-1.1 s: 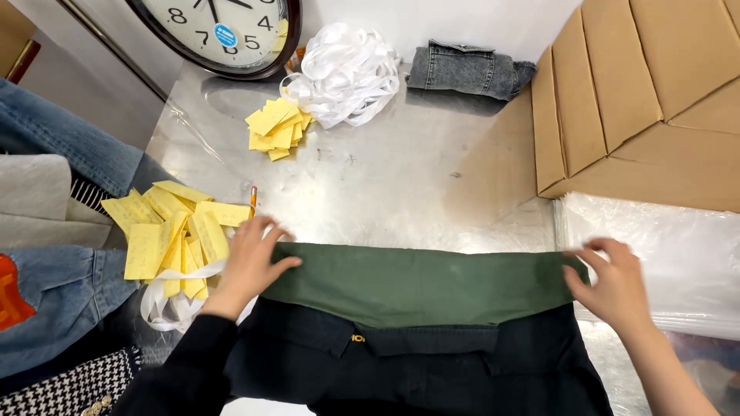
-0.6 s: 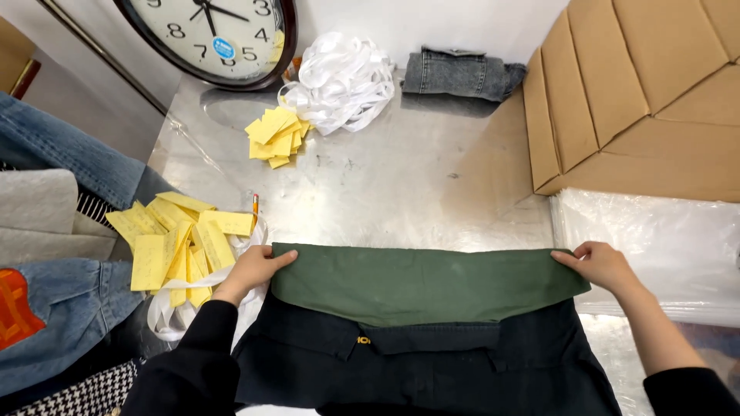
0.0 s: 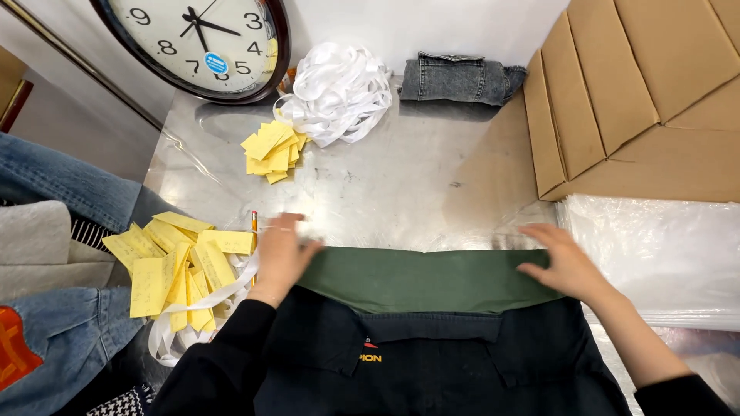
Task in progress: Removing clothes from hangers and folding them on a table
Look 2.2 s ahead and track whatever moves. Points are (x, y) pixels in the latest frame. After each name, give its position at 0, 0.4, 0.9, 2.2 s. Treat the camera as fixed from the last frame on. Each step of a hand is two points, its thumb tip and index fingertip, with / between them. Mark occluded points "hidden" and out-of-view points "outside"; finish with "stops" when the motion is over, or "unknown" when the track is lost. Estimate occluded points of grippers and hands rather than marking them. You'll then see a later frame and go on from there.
black garment with green lining: (425, 335) (431, 340) (434, 346) (427, 364)
left hand: (319, 248)/(304, 224) (311, 271)/(315, 276) (341, 286)/(342, 258) (295, 318)/(307, 304)
right hand: (526, 266)/(522, 231) (530, 284)/(513, 276) (537, 287)/(524, 275) (552, 313)/(535, 298)

